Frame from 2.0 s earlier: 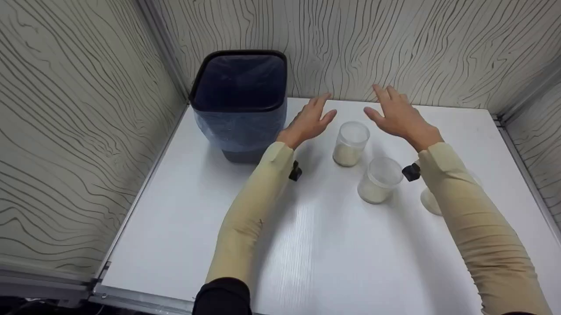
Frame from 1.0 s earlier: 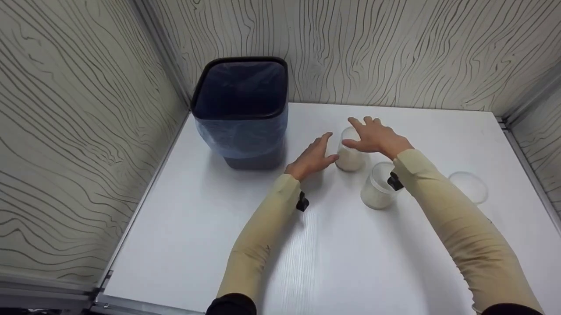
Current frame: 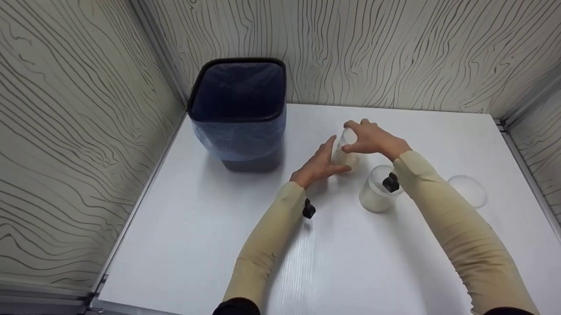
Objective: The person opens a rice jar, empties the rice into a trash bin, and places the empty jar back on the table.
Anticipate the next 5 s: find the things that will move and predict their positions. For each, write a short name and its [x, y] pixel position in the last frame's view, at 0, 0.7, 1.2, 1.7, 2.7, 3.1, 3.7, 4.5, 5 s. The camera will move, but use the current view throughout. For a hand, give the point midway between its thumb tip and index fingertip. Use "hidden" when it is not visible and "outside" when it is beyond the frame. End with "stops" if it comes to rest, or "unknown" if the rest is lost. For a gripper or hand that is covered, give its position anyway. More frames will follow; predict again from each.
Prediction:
clear plastic jar: [347, 151] [348, 139] [345, 143] [344, 167] [345, 179] [347, 166] [349, 179] [348, 171] [344, 169]
translucent round jar lid: [354, 138] [354, 126] [353, 130] [353, 153] [358, 165] [358, 154] [362, 165] [361, 159] [358, 158]
left hand: [350, 159] [355, 146] [351, 150] [354, 169] [355, 182] [355, 174] [360, 183] [357, 176] [355, 177]
right hand: [350, 146] [349, 132] [347, 127] [345, 156] [350, 169] [354, 153] [353, 170] [353, 153] [352, 160]

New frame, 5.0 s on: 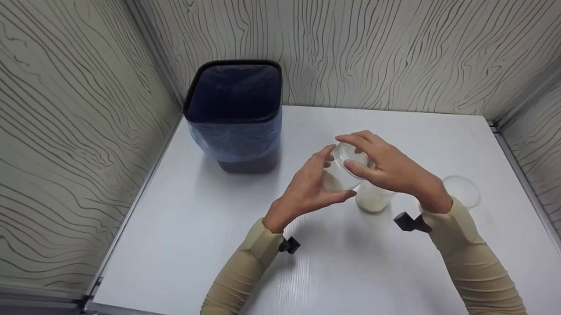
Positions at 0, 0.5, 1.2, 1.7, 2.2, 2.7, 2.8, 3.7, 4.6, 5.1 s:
clear plastic jar: [340, 170] [333, 165] [307, 143] [291, 134] [276, 122] [256, 115] [250, 112] [220, 94] [205, 85] [200, 85]
translucent round jar lid: [353, 158] [364, 152] [351, 186] [335, 210] [337, 220] stops
left hand: [351, 178] [343, 173] [315, 152] [301, 141] [285, 130] [266, 122] [261, 118] [232, 98] [214, 92] [211, 93]
right hand: [348, 161] [359, 153] [346, 192] [328, 217] [330, 224] [333, 231] stops

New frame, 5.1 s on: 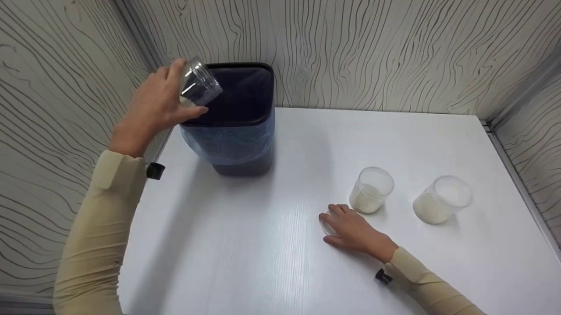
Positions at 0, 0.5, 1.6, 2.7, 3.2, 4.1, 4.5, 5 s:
left hand: [203, 96] [206, 97] [215, 99] stops

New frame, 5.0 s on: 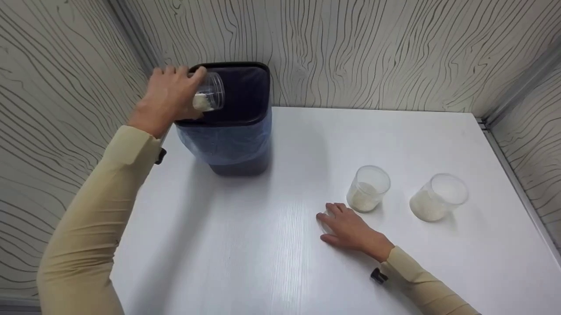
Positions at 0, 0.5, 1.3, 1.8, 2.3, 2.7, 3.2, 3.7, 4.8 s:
clear plastic jar: [195, 92] [196, 92] [195, 90] [196, 90] [196, 90] [196, 90] [197, 90] [199, 89] [209, 87]
left hand: [210, 102] [211, 102] [210, 101] [211, 101] [211, 101] [210, 101] [210, 101] [214, 94] [228, 94]

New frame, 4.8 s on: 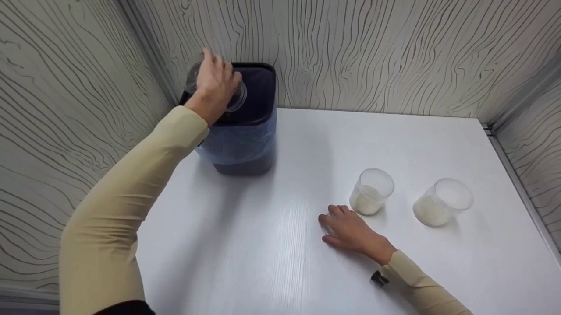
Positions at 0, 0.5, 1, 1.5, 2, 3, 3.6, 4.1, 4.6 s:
clear plastic jar: [216, 87] [198, 89] [199, 89] [211, 83] [212, 87] [235, 111] [268, 166] [273, 192] [280, 205]
left hand: [234, 95] [221, 100] [221, 99] [227, 91] [225, 93] [244, 116] [274, 170] [280, 195] [285, 213]
right hand: [329, 236] [329, 235] [329, 235] [329, 235] [328, 235] [332, 224] [341, 207] [358, 191] [363, 189]

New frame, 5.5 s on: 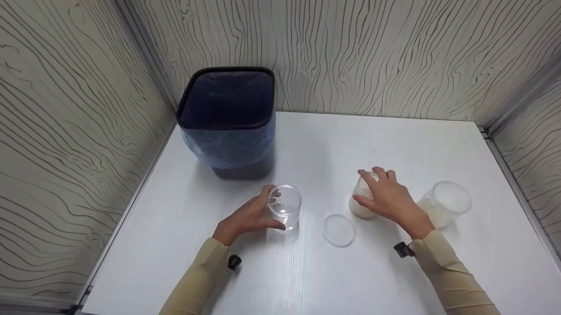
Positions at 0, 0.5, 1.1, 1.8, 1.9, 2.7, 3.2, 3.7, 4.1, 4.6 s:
clear plastic jar of rice: [369, 196] [365, 195] [352, 192] [344, 203] [345, 203] [344, 211] [346, 212] [348, 211] [351, 215] [353, 216]
translucent round jar lid: [374, 186] [373, 185] [370, 182] [358, 195] [361, 194] [362, 205] [365, 203] [366, 202] [370, 207] [371, 207]
left hand: [288, 216] [291, 203] [340, 209] [351, 212] [350, 211] [349, 222] [349, 221] [349, 220] [353, 224] [353, 225]
right hand: [364, 192] [365, 188] [361, 186] [349, 202] [351, 200] [355, 210] [355, 203] [359, 194] [361, 203] [364, 197]

